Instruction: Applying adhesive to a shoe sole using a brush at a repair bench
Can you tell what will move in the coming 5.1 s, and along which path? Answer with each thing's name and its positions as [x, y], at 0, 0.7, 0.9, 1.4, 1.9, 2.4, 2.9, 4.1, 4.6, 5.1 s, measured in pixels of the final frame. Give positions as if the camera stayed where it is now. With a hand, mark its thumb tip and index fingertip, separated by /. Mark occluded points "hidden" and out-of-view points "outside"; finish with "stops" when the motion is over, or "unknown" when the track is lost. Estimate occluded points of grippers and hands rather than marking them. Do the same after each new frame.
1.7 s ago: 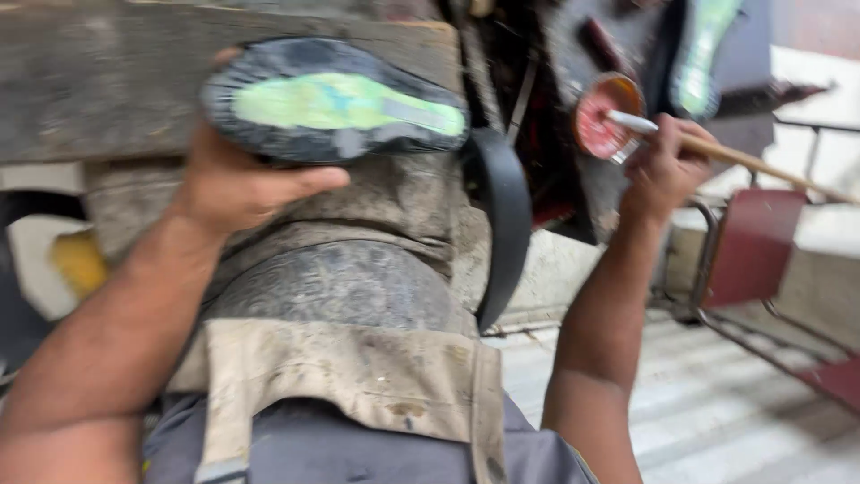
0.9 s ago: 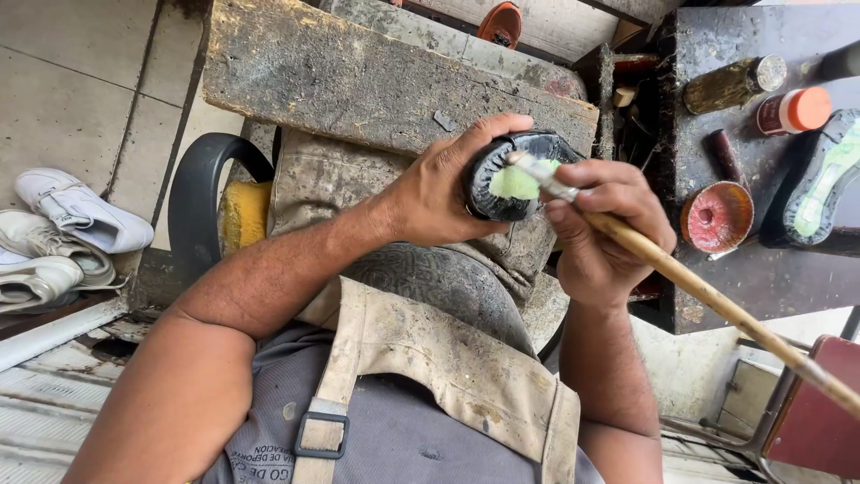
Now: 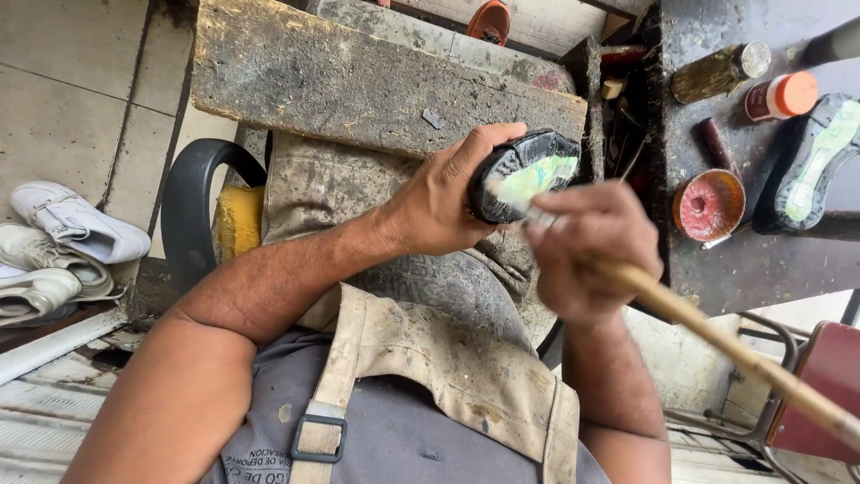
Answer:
black shoe with green sole patch: [527, 175] [523, 185] [528, 179] [526, 173] [529, 178] [522, 191] [525, 181] [487, 143] [456, 137] [482, 175]
long wooden-handled brush: [685, 315] [692, 249] [684, 285] [674, 312] [692, 245] [712, 222] [719, 336] outside outside [846, 306]
left hand: [515, 221]/[521, 135] [507, 217]/[519, 141] [506, 216]/[522, 138] [515, 221]/[520, 135] [516, 215]/[528, 138] [493, 223]/[510, 146] [507, 223]/[516, 132] [451, 189]/[505, 81] [426, 137]/[486, 73] [467, 119]/[499, 133]
right hand: [538, 214]/[559, 238] [564, 191]/[593, 206] [530, 226]/[565, 239] [520, 248]/[550, 257] [571, 203]/[600, 206] [605, 168]/[625, 178] [551, 330]/[593, 342] [745, 225]/[758, 218] [749, 214]/[763, 218] [825, 247]/[818, 257]

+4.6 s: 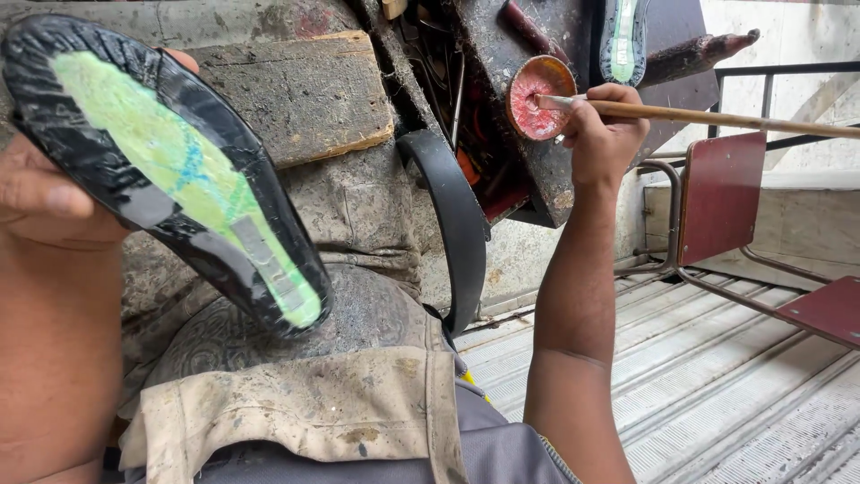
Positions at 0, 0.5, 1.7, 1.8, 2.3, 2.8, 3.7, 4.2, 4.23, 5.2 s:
black shoe with green sole patch: [168, 175] [244, 200] [282, 215] [283, 214] [251, 245] [244, 235] [254, 250] [250, 248] [248, 246] [248, 226]
long wooden-handled brush: [705, 117] [672, 176] [525, 176] [526, 194] [520, 212] [497, 146] [497, 201] [495, 158] [497, 172] [494, 186]
left hand: [109, 201]/[163, 70] [176, 142]/[236, 139] [261, 146]/[281, 80] [262, 144]/[282, 84] [228, 160]/[275, 125] [220, 157]/[257, 149] [251, 164]/[290, 143] [248, 163]/[286, 147] [245, 162]/[284, 144] [229, 149]/[263, 120]
right hand: [576, 99]/[588, 100] [638, 122]/[637, 133] [314, 124]/[360, 124] [312, 128]/[357, 136] [335, 169]/[361, 174] [335, 170]/[367, 175] [315, 152]/[348, 161] [337, 128]/[368, 126] [330, 140]/[361, 136] [312, 191]/[334, 207]

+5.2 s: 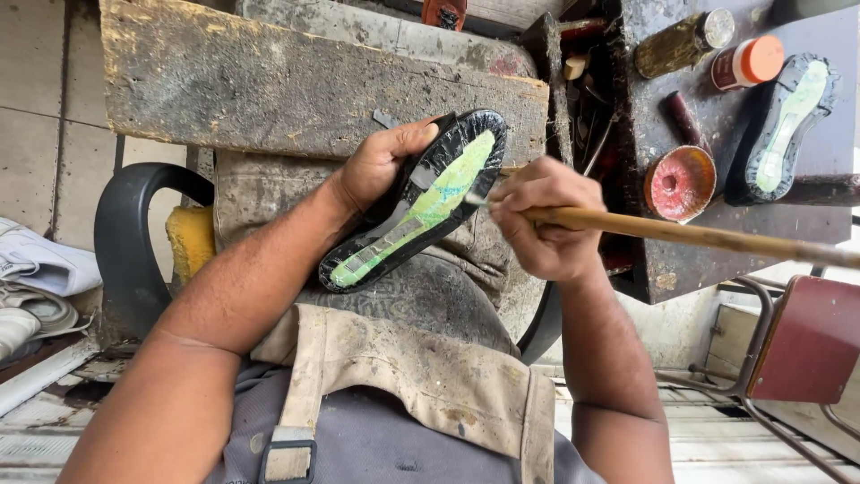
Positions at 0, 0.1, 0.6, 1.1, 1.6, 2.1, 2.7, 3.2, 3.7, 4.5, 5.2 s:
black shoe with green sole patch: [419, 204] [422, 205] [425, 205] [441, 209] [429, 193] [433, 188] [456, 209] [456, 217] [453, 212] stops
long wooden-handled brush: [679, 233] [680, 204] [686, 207] [682, 212] [857, 230] [844, 226] [674, 256] [688, 215] [647, 200] [656, 181] [708, 166]
left hand: [437, 140]/[465, 126] [436, 141]/[464, 127] [451, 137]/[474, 124] [469, 137]/[492, 126] [437, 118]/[465, 135] [440, 109]/[468, 127] [484, 139]/[505, 129] [477, 144]/[500, 134] [462, 144]/[483, 139] [470, 140]/[494, 135] [462, 139]/[494, 130]
right hand: [506, 191]/[521, 209] [515, 182]/[531, 197] [516, 186]/[539, 198] [504, 201]/[529, 207] [707, 183]/[719, 184] [722, 178]/[732, 188] [523, 197]/[554, 201] [555, 154]/[585, 164] [508, 187]/[543, 187] [516, 175]/[550, 185] [602, 128]/[626, 130]

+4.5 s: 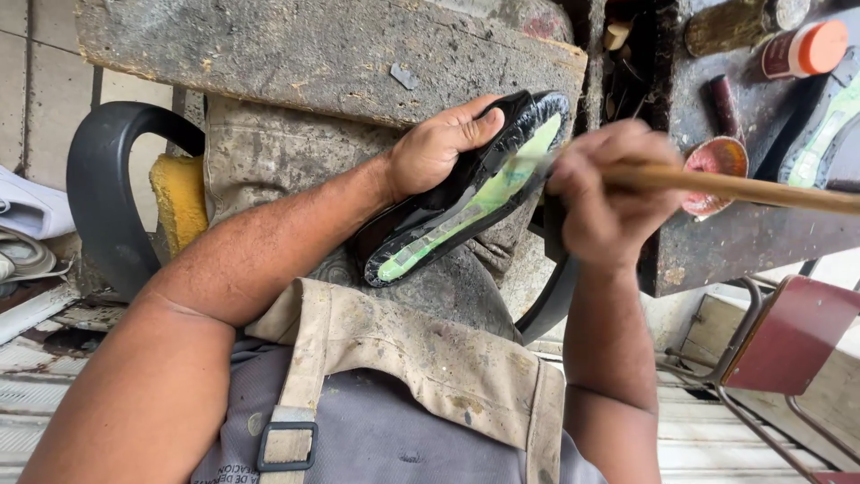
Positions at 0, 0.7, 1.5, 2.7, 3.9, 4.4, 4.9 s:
black shoe with green sole patch: [464, 192] [469, 192] [469, 183] [456, 183] [459, 159] stops
long wooden-handled brush: [712, 184] [782, 176] [751, 225] [676, 192] [805, 243] [648, 190] [630, 199]
left hand: [501, 113]/[526, 110] [493, 113]/[527, 104] [499, 101]/[522, 86] [490, 100]/[512, 105] [449, 163]/[452, 108] stops
right hand: [551, 160]/[588, 175] [664, 119]/[693, 124] [607, 159]/[621, 182] [503, 195]/[529, 197] [752, 202]/[766, 209] [514, 174]/[535, 167] [495, 178]/[514, 179]

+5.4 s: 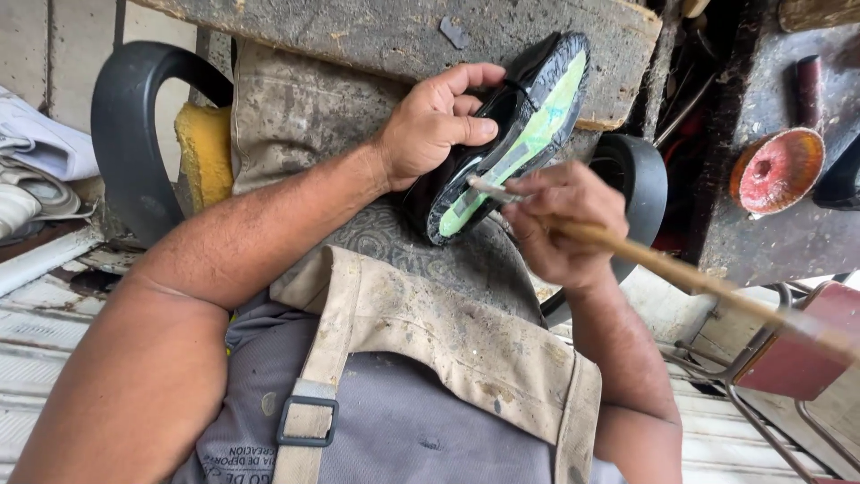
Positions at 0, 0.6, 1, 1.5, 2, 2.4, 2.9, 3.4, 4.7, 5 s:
long wooden-handled brush: [672, 269] [768, 114] [784, 41] [697, 42] [689, 161] [776, 134] [800, 46] outside [669, 297] [660, 291]
left hand: [494, 132]/[504, 82] [492, 136]/[505, 83] [491, 135]/[503, 81] [493, 135]/[505, 82] [492, 131]/[504, 78] [491, 130]/[501, 76] [492, 129]/[501, 76] [479, 140]/[487, 95] [475, 169]/[486, 168] [472, 169]/[481, 167]
right hand: [520, 197]/[537, 208] [611, 74]/[645, 75] [633, 33]/[659, 36] [579, 81]/[607, 71] [540, 162]/[565, 163] [625, 96]/[653, 106] [646, 28]/[674, 35] [775, 131]/[807, 138] [537, 239]/[561, 243] [527, 220]/[548, 233]

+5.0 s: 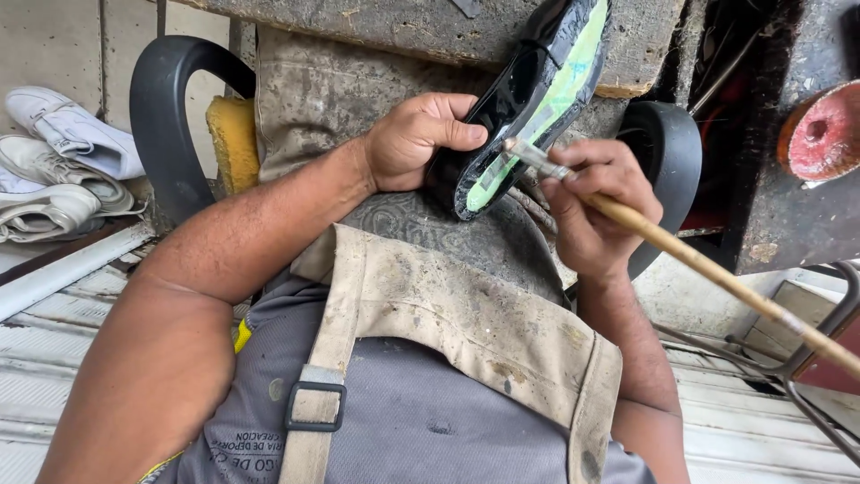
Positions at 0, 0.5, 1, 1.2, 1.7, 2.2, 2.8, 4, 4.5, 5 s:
long wooden-handled brush: [685, 255] [718, 220] [712, 244] [686, 277] [680, 285] [693, 286] [665, 285] [673, 319] [673, 322] [669, 278]
right hand: [540, 187]/[563, 199] [569, 134]/[591, 155] [557, 160]/[573, 184] [533, 185]/[546, 205] [543, 170]/[554, 186] [548, 159]/[561, 175] [553, 157]/[562, 170] [539, 173]/[539, 196] [531, 181]/[535, 195] [504, 201]/[524, 213]

